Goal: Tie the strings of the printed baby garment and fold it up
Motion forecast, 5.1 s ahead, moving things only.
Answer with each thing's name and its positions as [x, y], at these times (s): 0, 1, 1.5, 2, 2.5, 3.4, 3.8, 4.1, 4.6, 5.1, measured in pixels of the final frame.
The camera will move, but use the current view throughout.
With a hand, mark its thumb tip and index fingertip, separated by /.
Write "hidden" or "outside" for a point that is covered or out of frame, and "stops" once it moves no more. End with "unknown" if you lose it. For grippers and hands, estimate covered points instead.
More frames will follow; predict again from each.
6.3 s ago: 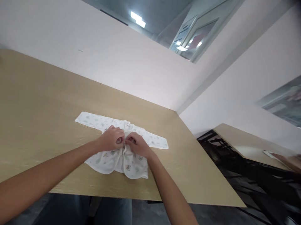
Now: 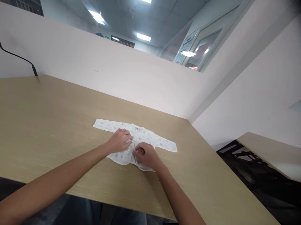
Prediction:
left hand: [132, 141]/[132, 140] [134, 150]/[131, 149] [133, 149]/[132, 150] [133, 149]/[133, 151] [132, 149]/[133, 151] [133, 149]/[132, 149] [132, 150]/[131, 150] [132, 150]/[131, 150] [130, 151]/[129, 149] [131, 146]/[133, 147]
right hand: [136, 152]/[138, 152] [137, 148]/[136, 151] [138, 150]/[136, 151] [136, 150]/[136, 150] [138, 151]/[136, 150] [137, 151]/[137, 151] [137, 151]/[138, 152] [136, 150]/[137, 152] [139, 148]/[139, 150] [139, 147]/[138, 147]

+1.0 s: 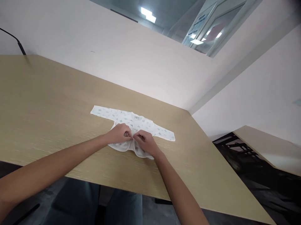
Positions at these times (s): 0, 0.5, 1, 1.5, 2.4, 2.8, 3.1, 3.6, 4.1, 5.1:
right hand: [135, 137]/[133, 140] [135, 139]/[134, 140] [134, 140]/[134, 140] [136, 141]/[134, 140] [135, 141]/[135, 141] [135, 141]/[136, 142] [134, 139]/[135, 141] [137, 138]/[137, 140] [137, 136]/[136, 136] [132, 152]/[140, 154]

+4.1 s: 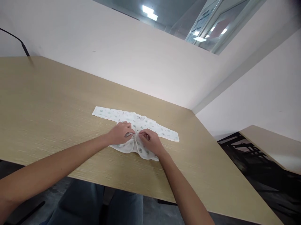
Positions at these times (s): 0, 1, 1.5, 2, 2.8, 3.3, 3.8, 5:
left hand: [132, 135]/[134, 136] [131, 137]/[134, 135] [123, 119]/[124, 117] [105, 111]/[106, 111] [125, 120]/[125, 121] [135, 146]/[133, 144] [132, 144]/[131, 143] [133, 144]/[130, 143]
right hand: [141, 135]/[139, 135] [136, 151]/[144, 154] [154, 131]/[153, 130] [168, 136]/[169, 136] [154, 129]/[153, 131] [140, 139]/[143, 147] [139, 145]/[136, 144] [136, 144]/[134, 144]

